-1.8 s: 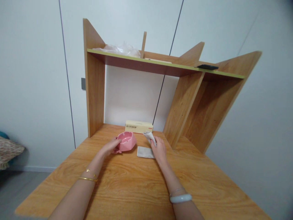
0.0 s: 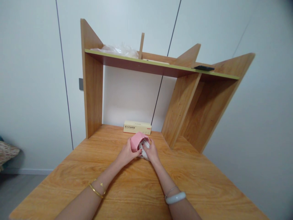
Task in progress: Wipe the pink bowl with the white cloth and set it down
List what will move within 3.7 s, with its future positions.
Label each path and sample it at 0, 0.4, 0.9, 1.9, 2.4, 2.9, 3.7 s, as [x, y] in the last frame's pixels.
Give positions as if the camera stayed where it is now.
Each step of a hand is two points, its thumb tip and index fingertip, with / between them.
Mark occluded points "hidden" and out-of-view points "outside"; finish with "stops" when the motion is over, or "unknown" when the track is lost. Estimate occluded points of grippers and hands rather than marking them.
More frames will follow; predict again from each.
pink bowl: [138, 142] [140, 147] [140, 146] [140, 147] [141, 148] [141, 141] [141, 147]
right hand: [144, 145]/[148, 138] [147, 142]/[153, 132] unknown

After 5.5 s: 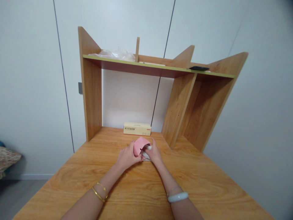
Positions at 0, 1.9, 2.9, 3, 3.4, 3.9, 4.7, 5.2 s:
left hand: [142, 156]/[136, 145] [143, 158]/[137, 144] [143, 153]/[134, 138] [142, 152]/[134, 138] [138, 154]/[136, 141] [138, 155]/[137, 142] [142, 153]/[133, 137] [139, 155]/[135, 141]
right hand: [144, 148]/[152, 138] [143, 149]/[150, 140] [147, 143]/[155, 137] [146, 144]/[154, 137] [146, 145]/[153, 133] [144, 148]/[150, 138] [148, 144]/[153, 136] [146, 145]/[154, 134]

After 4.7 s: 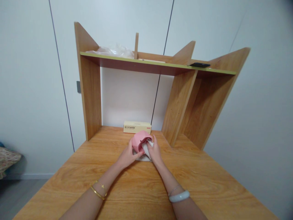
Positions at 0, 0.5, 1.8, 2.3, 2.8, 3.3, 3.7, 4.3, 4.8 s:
pink bowl: [141, 142] [140, 146] [138, 144] [141, 147] [140, 142] [139, 148] [140, 148] [140, 142] [141, 148]

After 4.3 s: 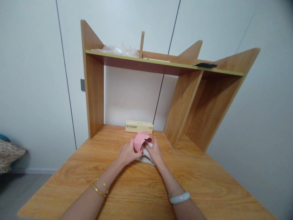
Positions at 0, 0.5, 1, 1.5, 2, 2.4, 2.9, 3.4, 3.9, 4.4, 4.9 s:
pink bowl: [142, 142] [143, 147] [143, 139] [142, 147] [143, 145] [141, 142] [135, 144] [129, 134] [146, 135] [161, 142] [159, 144]
left hand: [143, 152]/[137, 138] [142, 154]/[140, 137] [145, 151]/[136, 134] [142, 156]/[140, 137] [144, 150]/[135, 133] [142, 151]/[136, 136] [133, 143]/[132, 143] [126, 134]/[126, 138] [139, 140]/[136, 136] [136, 144]/[136, 146] [134, 144]/[131, 151]
right hand: [146, 143]/[152, 135] [149, 145]/[154, 134] [149, 142]/[149, 136] [149, 144]/[153, 131] [150, 143]/[154, 134] [146, 143]/[151, 136] [149, 140]/[154, 135] [147, 139]/[147, 134] [152, 136]/[152, 131] [165, 142]/[166, 141] [164, 143]/[165, 142]

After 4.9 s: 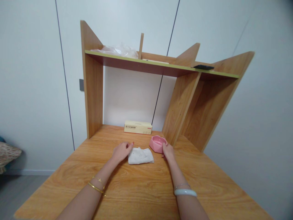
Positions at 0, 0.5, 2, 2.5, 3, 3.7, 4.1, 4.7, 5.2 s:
white cloth: [141, 156] [137, 156] [135, 157] [139, 150] [142, 150] [139, 152] [140, 152] [134, 149] [129, 149]
left hand: [133, 144]/[130, 152] [131, 144]/[131, 149] [130, 152]/[128, 156] [124, 147]/[122, 150] [131, 147]/[133, 146] [121, 147]/[121, 146] [124, 143]/[124, 141] [122, 141]/[125, 139] [120, 141]/[121, 138]
right hand: [163, 143]/[164, 143] [140, 149]/[139, 150] [140, 166]/[137, 155] [146, 144]/[146, 142] [151, 142]/[153, 142] [151, 142]/[153, 142] [151, 142]/[153, 142] [136, 141]/[138, 139] [134, 143]/[133, 142]

